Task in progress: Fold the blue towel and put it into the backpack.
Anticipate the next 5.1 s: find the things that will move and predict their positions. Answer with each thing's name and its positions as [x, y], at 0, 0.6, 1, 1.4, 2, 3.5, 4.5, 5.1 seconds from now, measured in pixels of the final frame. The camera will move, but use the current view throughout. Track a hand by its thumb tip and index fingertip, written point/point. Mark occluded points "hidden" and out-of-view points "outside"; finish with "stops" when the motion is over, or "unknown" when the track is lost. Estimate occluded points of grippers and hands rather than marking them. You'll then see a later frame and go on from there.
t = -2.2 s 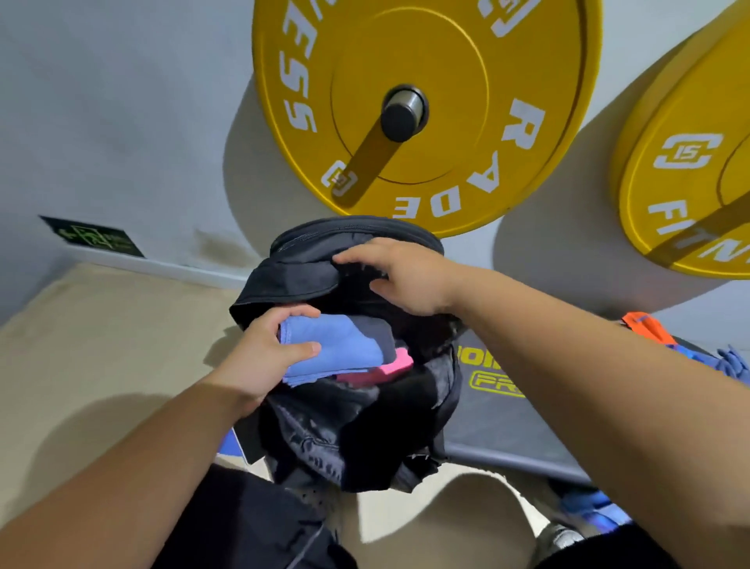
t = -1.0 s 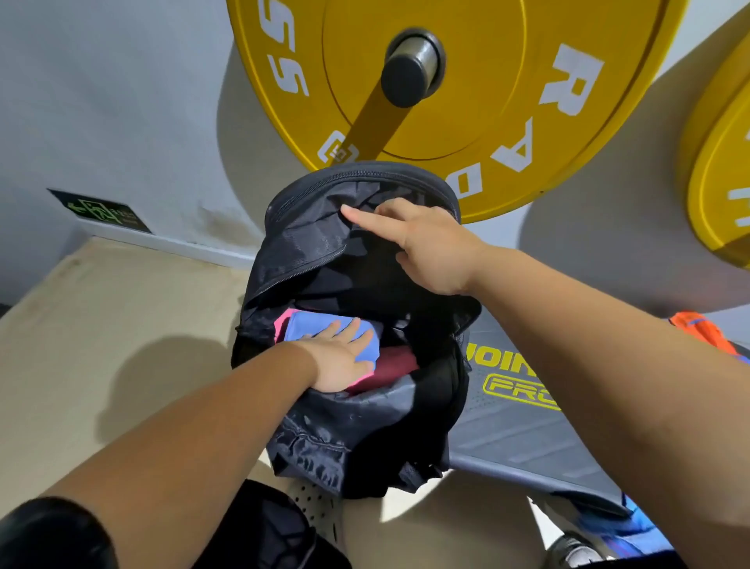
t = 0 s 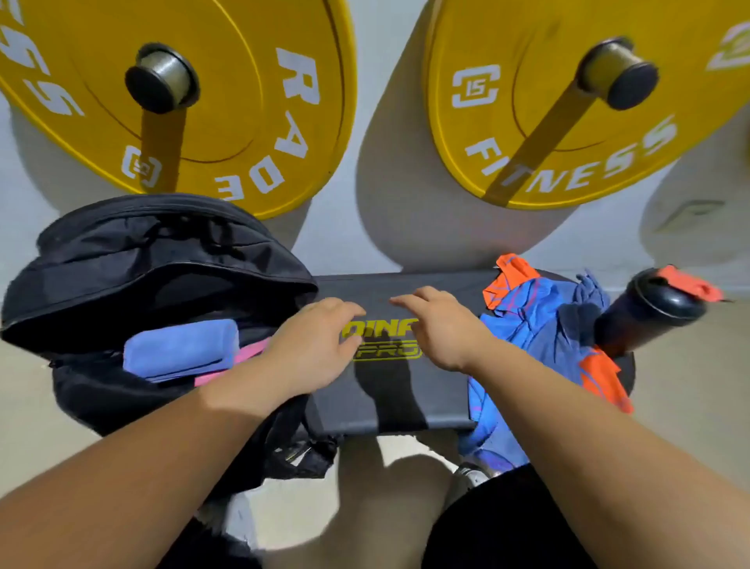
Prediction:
blue microfiber towel: [551, 346] [551, 346] [633, 391] [685, 409] [524, 429] [490, 497] [508, 467] [451, 343]
left hand: [357, 337]/[362, 312] [510, 400]/[502, 384] [514, 397]/[505, 396] [528, 368]/[525, 372] [427, 319]/[428, 328] [417, 301]/[418, 327] [382, 327]/[380, 345] [388, 281]/[376, 290]
right hand: [415, 322]/[394, 297] [549, 391]/[531, 363] [570, 382]/[549, 358] [539, 360]/[510, 345] [498, 345]/[507, 346] [482, 412]/[502, 411] [574, 338]/[583, 347] [522, 261]/[517, 264]

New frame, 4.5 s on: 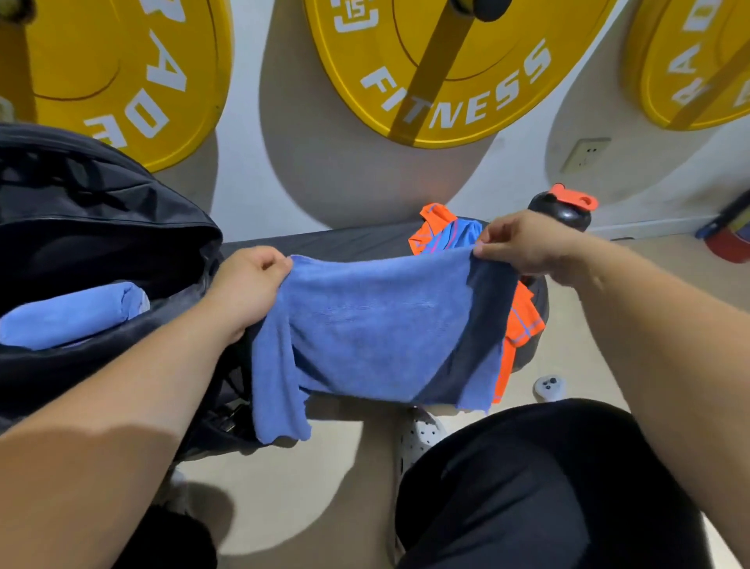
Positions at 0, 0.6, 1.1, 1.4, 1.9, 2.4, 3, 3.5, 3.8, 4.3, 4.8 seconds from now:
blue microfiber towel: [375, 331] [356, 302] [365, 299] [365, 294] [369, 292] [373, 286] [372, 286] [382, 280] [384, 281] stops
left hand: [287, 261]/[287, 280] [306, 233]/[295, 243] [330, 253]/[322, 241] [351, 300]/[343, 280] [300, 318]/[295, 303] [280, 335]/[279, 331] [277, 341]/[275, 325] [300, 300]/[291, 265] [316, 321]/[304, 300] [316, 333]/[314, 335] [309, 335]/[303, 343]
right hand: [472, 249]/[480, 257] [436, 201]/[433, 206] [416, 230]/[420, 222] [384, 293]/[390, 261] [383, 288]/[388, 255] [335, 329]/[336, 297] [335, 326]/[334, 298] [318, 281]/[307, 260] [331, 299]/[316, 292] [342, 313]/[335, 294] [348, 294]/[344, 290]

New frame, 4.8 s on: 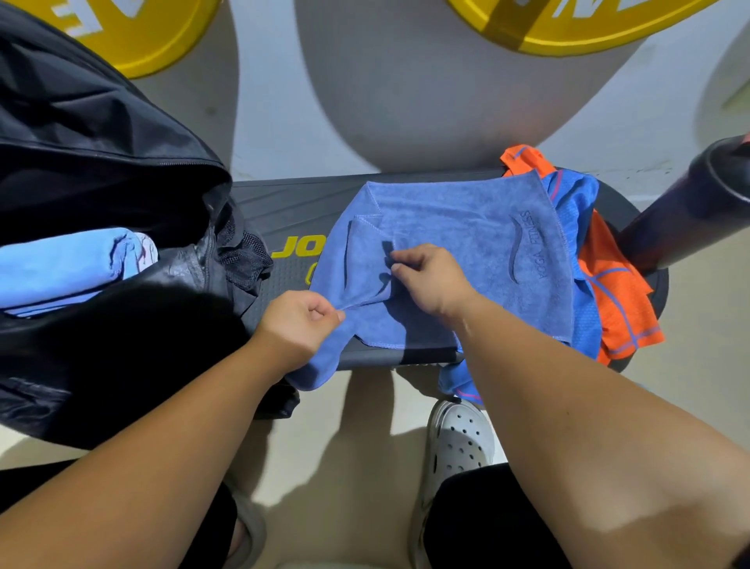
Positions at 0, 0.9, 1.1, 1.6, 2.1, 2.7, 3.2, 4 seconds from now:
blue microfiber towel: [451, 258] [375, 255] [420, 254] [438, 262] [441, 261] [440, 260] [435, 259] [389, 267]
left hand: [341, 314]/[332, 324] [296, 223]/[280, 224] [397, 256]/[386, 252] [461, 310]/[465, 298] [468, 288]/[467, 294] [350, 301]/[317, 304] [337, 320]/[324, 328] [419, 318]/[403, 309]
right hand: [394, 266]/[390, 259] [329, 78]/[302, 67] [414, 133]/[389, 118] [461, 200]/[451, 192] [465, 201]/[466, 185] [373, 258]/[366, 225] [332, 237]/[341, 209] [408, 215]/[412, 193]

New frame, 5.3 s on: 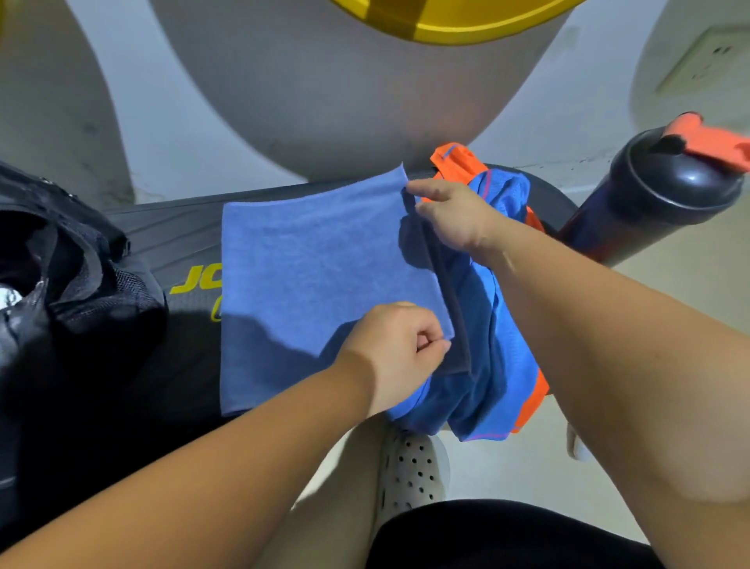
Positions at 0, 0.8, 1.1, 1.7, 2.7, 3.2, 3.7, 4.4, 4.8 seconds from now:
blue microfiber towel: [334, 293] [343, 296] [349, 296] [352, 302] [352, 302] [350, 301] [351, 301] [342, 323] [338, 340]
left hand: [441, 339]/[431, 353] [462, 353]/[446, 359] [339, 275]/[319, 241] [293, 222]/[277, 194] [269, 212]/[258, 208] [274, 213]/[261, 220] [266, 207]/[261, 209] [238, 305]/[239, 301] [242, 384]/[247, 389]
right hand: [426, 209]/[411, 205] [428, 234]/[425, 231] [356, 253]/[366, 209] [393, 205]/[391, 182] [405, 200]/[410, 190] [399, 182]/[395, 180] [399, 189]/[404, 189] [440, 274]/[433, 265] [468, 357]/[449, 352]

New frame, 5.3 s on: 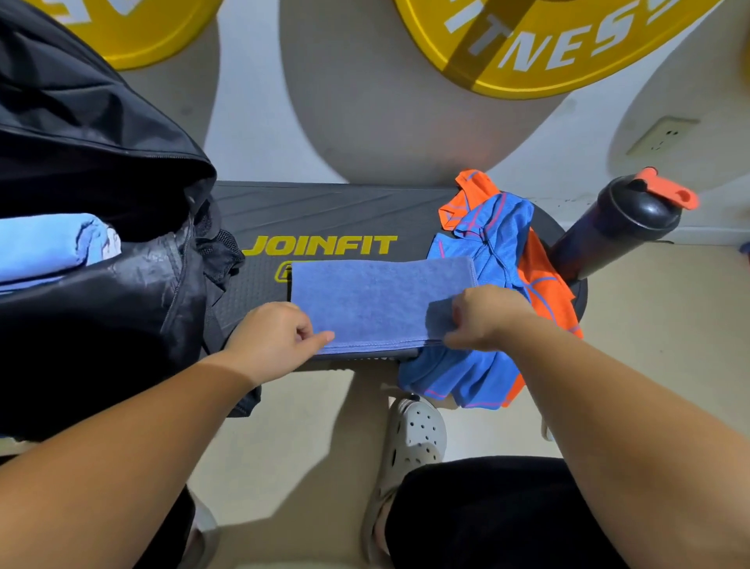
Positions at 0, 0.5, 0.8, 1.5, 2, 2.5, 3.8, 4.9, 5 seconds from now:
blue microfiber towel: [381, 305] [375, 305] [374, 306] [374, 305] [404, 301] [441, 302] [427, 304] [360, 299] [359, 298]
left hand: [325, 335]/[303, 348] [346, 314]/[323, 271] [346, 313]/[320, 269] [320, 300]/[310, 258] [365, 280]/[372, 223] [480, 291]/[464, 254] [419, 312]/[387, 320] [351, 291]/[337, 267] [350, 287]/[333, 267]
right hand: [453, 330]/[471, 325] [386, 300]/[404, 262] [398, 291]/[420, 256] [362, 302]/[384, 263] [419, 275]/[429, 245] [492, 287]/[475, 260] [416, 291]/[399, 249] [372, 292]/[374, 248] [373, 292]/[381, 265]

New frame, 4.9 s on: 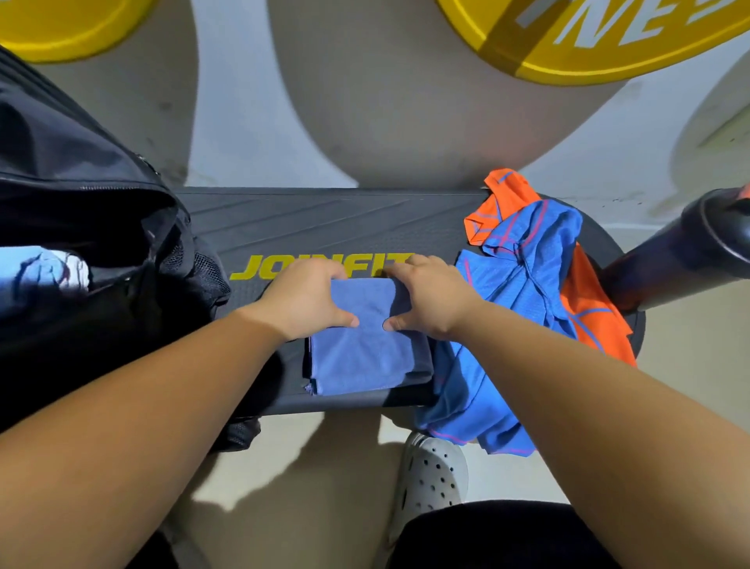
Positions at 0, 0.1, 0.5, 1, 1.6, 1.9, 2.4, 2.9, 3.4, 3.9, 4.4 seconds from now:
blue microfiber towel: [369, 334] [368, 334] [377, 312] [379, 329] [375, 332] [372, 331] [354, 356] [100, 342] outside outside outside
black backpack: [94, 258] [94, 258] [94, 258] [94, 258] [94, 258] [94, 258] [94, 258] [94, 258] [94, 258] outside outside
left hand: [359, 325]/[342, 297] [358, 320]/[337, 298] [371, 306]/[359, 280] [361, 322]/[359, 289] [363, 337]/[347, 287] [367, 333]/[352, 287] [350, 374]/[360, 309] [42, 353]/[29, 266] outside outside [0, 295]/[4, 239]
right hand: [384, 325]/[387, 270] [385, 326]/[395, 291] [393, 312]/[391, 275] [396, 316]/[409, 306] [387, 317]/[395, 275] [387, 314]/[396, 273] [382, 343]/[372, 276] [164, 271]/[147, 257] outside outside outside

